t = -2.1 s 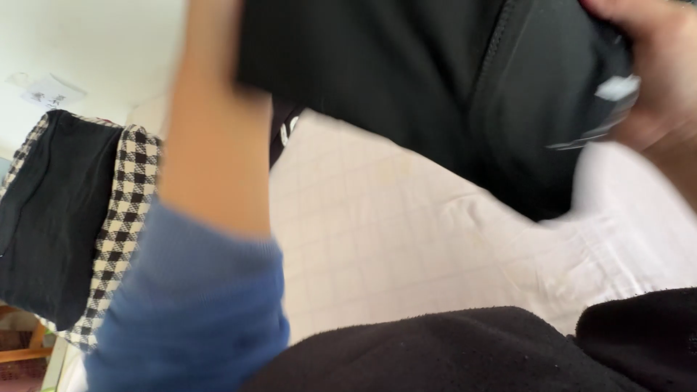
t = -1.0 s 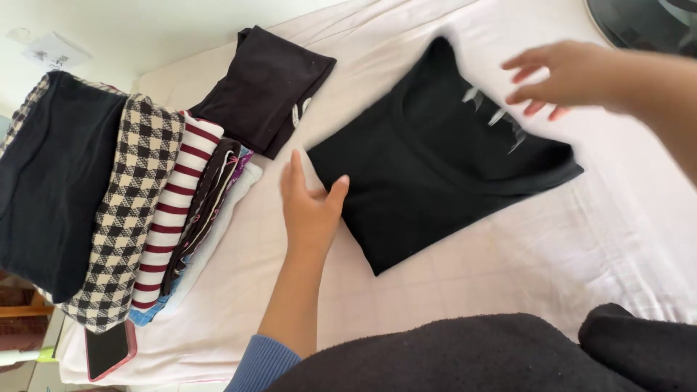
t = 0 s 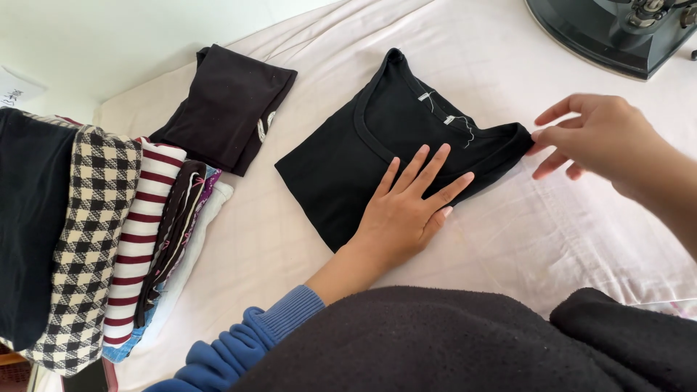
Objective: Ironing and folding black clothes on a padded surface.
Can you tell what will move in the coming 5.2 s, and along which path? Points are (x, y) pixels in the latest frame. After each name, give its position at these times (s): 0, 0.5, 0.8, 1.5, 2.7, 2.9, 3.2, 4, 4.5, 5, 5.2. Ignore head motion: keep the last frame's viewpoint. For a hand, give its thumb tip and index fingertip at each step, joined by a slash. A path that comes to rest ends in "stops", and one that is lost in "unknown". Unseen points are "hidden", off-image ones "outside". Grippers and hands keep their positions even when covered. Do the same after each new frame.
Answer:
folded black scoop-neck top: (381, 152) (375, 180) (375, 180) (375, 180) (400, 140) (448, 71) (465, 95) stops
black steam iron: (615, 30) (615, 30) (615, 30) (615, 30) (615, 30) (615, 30) (615, 30) outside (677, 2) (529, 146) (619, 168)
left hand: (448, 212)/(472, 175) (351, 179)/(343, 141) (341, 182)/(325, 154) (286, 186)/(267, 190) (326, 183)/(299, 136) (384, 176)/(330, 147) (353, 197)/(317, 175) (539, 42)/outside (364, 167)/(355, 156) (277, 160)/(276, 144) (274, 176)/(272, 161)
right hand: (534, 139)/(536, 134) (380, 161)/(382, 110) (373, 159)/(383, 113) (430, 111)/(455, 72) (473, 74)/(437, 57) (469, 51)/(443, 30) (502, 71)/(489, 48) outside (563, 13)/(629, 8) (464, 143)/(514, 132) (567, 158)/(610, 155)

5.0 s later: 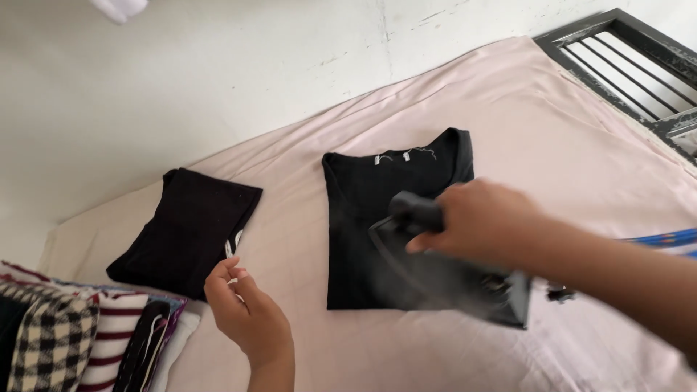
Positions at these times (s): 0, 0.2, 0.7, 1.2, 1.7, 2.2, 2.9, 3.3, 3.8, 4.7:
folded black scoop-neck top: (387, 223) (387, 223) (387, 223) (387, 223) (415, 219) (356, 260) (292, 210) (331, 287) stops
folded dark purple-black garment: (191, 234) (191, 234) (191, 234) (191, 234) (191, 234) (191, 234) (191, 234) (191, 234) (191, 234) (278, 275)
black steam iron: (463, 261) (541, 268) (591, 291) (583, 156) (552, 155) stops
left hand: (240, 278)/(239, 260) (237, 293)/(235, 277) (457, 121)/(450, 117) (339, 152)/(322, 149) (354, 215)/(345, 226) (296, 260)/(293, 277) (240, 256)/(220, 208) (228, 361)/(238, 320) (180, 309)/(215, 280) (181, 278)/(228, 241)
right hand: (411, 254)/(453, 238) (500, 259)/(534, 250) (562, 290)/(593, 281) (541, 134)/(569, 105) (421, 289)/(415, 321) (422, 237)/(406, 239) unknown

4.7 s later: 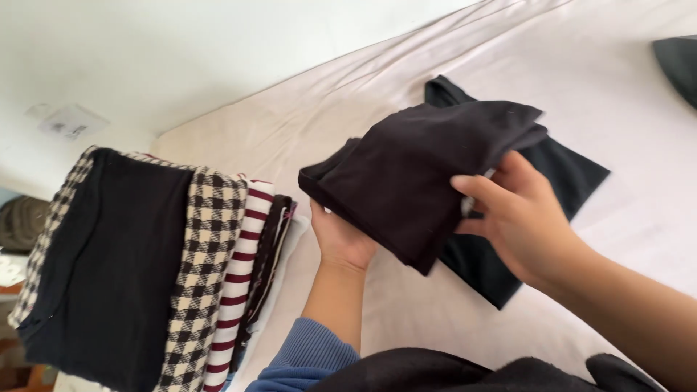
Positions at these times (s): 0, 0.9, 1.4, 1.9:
folded black scoop-neck top: (550, 169) (550, 169) (550, 169) (482, 197)
folded dark purple-black garment: (419, 180) (536, 174) (523, 195) (490, 156)
left hand: (313, 173)/(357, 144) (426, 187)/(420, 141) (451, 166)/(391, 146) (426, 148)/(399, 118)
right hand: (460, 177)/(457, 151) (585, 226)/(606, 179) (583, 236)/(595, 245) (529, 158)/(554, 131)

